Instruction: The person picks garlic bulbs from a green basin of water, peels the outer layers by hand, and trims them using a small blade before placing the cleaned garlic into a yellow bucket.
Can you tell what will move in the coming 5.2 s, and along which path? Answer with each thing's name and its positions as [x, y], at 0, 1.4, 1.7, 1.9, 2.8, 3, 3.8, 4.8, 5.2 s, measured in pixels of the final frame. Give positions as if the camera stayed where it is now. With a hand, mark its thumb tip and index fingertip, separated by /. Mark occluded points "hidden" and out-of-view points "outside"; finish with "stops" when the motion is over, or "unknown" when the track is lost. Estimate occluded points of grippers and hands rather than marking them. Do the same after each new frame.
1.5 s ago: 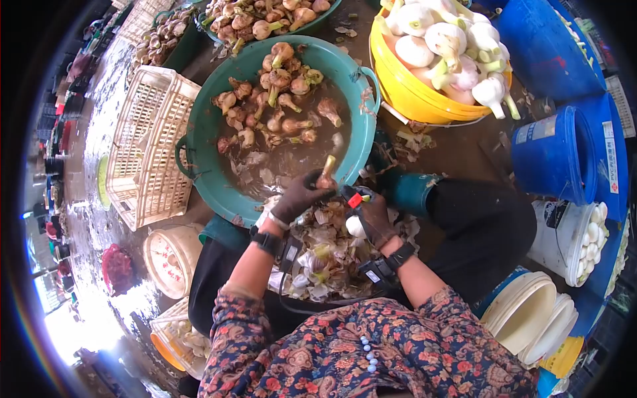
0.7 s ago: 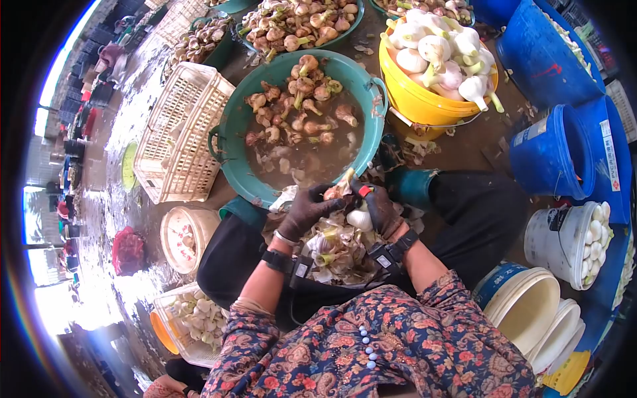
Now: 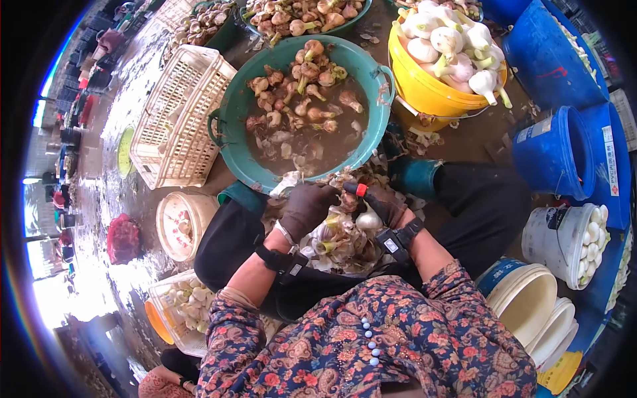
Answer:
small blade with red band: [360, 189] [355, 194] [382, 169] [359, 182] [368, 177] [376, 174] [426, 151] [423, 148] [479, 27]
peeled white garlic bulb: [368, 221] [361, 219] [375, 199] [362, 209] [360, 210] [363, 208] hidden [407, 133] [466, 14]
small garlic bulb with long stem: [344, 198] [341, 189] [359, 177] [342, 189] [345, 182] [337, 179] hidden hidden hidden
left hand: [332, 202]/[335, 197] [337, 203]/[334, 198] [320, 244]/[316, 232] [336, 205]/[329, 187] [352, 186]/[349, 173] [338, 177]/[344, 175] [437, 44]/[443, 42] [321, 120]/[319, 102] [322, 132]/[320, 123]
right hand: [351, 207]/[343, 189] [344, 193]/[342, 190] [368, 174]/[366, 170] [349, 179]/[352, 175] [361, 175]/[351, 172] [371, 165]/[356, 174] [428, 142]/[411, 142] [426, 143]/[427, 132] [480, 23]/[481, 18]

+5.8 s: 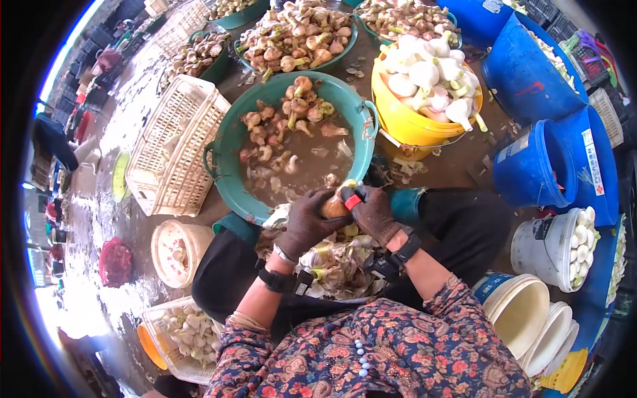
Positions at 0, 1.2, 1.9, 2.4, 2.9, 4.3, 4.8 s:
small blade with red band: [352, 202] [346, 234] [377, 191] [431, 121] [440, 59] [361, 195] [353, 219]
round white garlic bulb: [335, 204] [327, 221] [357, 203] [409, 116] [438, 48] stops
purple-streaked garlic bulb: hidden hidden hidden hidden hidden [351, 207] [335, 203]
left hand: [347, 220]/[335, 190] [320, 232]/[319, 216] [320, 278]/[321, 270] [320, 173]/[312, 167] [327, 137]/[327, 122] [342, 212]/[336, 197] [318, 201]/[322, 201]
right hand: [342, 192]/[350, 199] [341, 231]/[327, 214] [368, 185]/[359, 189] [426, 108]/[429, 101] [426, 49]/[432, 31] [349, 187]/[339, 193] [339, 218]/[337, 184]

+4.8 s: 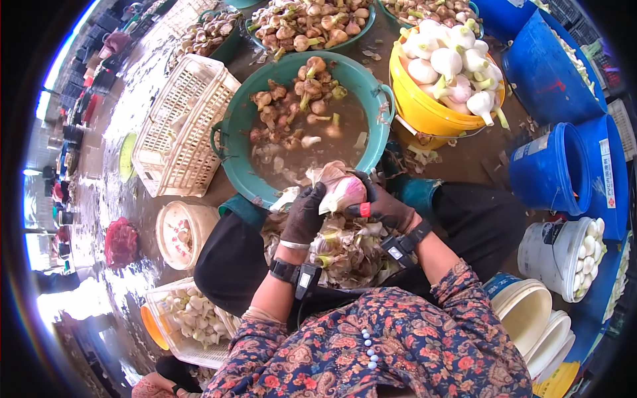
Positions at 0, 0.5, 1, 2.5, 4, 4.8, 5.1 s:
small blade with red band: [364, 210] [363, 194] [385, 172] [369, 191] [367, 185] [376, 180] [383, 180]
purple-streaked garlic bulb: [345, 192] [336, 200] [357, 181] [343, 198] [356, 201] [357, 191] [360, 182]
left hand: [328, 189]/[332, 189] [312, 193]/[319, 190] [316, 231]/[309, 206] [340, 199]/[336, 183] [348, 212]/[344, 193] [348, 213]/[333, 201] [315, 195]/[320, 195]
right hand: [349, 208]/[349, 171] [351, 190]/[350, 186] [380, 168]/[360, 172] [354, 183]/[345, 177] [355, 178]/[353, 180] [364, 176]/[354, 177] [375, 173]/[360, 173]

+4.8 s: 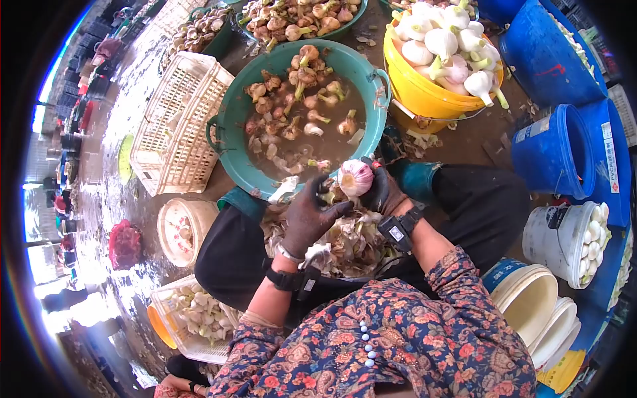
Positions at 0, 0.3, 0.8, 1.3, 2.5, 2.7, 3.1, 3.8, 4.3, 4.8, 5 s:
small blade with red band: [374, 165] [382, 165] [372, 167] [363, 171] [363, 173] [355, 187] [343, 197] [383, 160] [361, 179] [352, 185] [368, 174]
purple-streaked garlic bulb: [355, 177] [358, 168] [256, 145] hidden hidden hidden hidden hidden hidden hidden hidden
white garlic bulb with green stem: hidden hidden hidden hidden [339, 167] [341, 178] [331, 170] [356, 169] [337, 185] [333, 196] [331, 186]
left hand: [346, 200]/[330, 188] [311, 182]/[317, 183] [236, 157]/[249, 144] [305, 133]/[292, 125] [349, 180]/[330, 153] [331, 171]/[331, 169] [322, 182]/[316, 164] [337, 220]/[337, 208] [347, 198]/[328, 176] [343, 225]/[330, 186] [335, 191]/[331, 175]
right hand: [362, 162]/[352, 163] [373, 158]/[358, 159] [362, 152]/[348, 168] [353, 154]/[344, 168] [357, 160]/[343, 171] [343, 182]/[339, 170] [338, 187]/[334, 164] [373, 155]/[359, 155] [350, 169]/[345, 174] [347, 176]/[344, 173] [354, 163]/[341, 165]

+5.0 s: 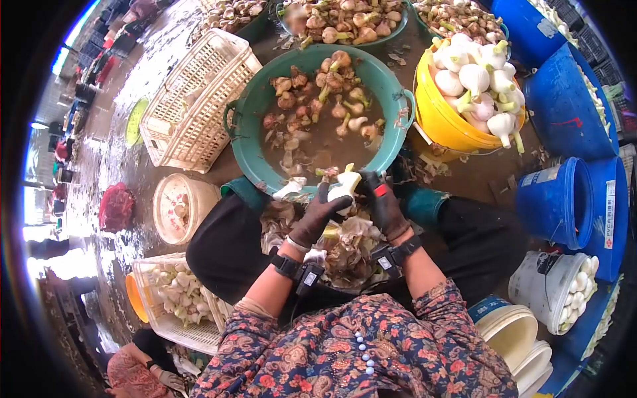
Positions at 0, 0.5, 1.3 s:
small blade with red band: [380, 191] [376, 189] [409, 171]
white garlic bulb with green stem: [341, 195] [354, 203] [382, 176]
left hand: [345, 201]/[343, 185] [343, 201]/[344, 195] [334, 174]/[320, 156]
right hand: [368, 178]/[355, 176] [367, 183]/[360, 179] [402, 156]/[404, 162]

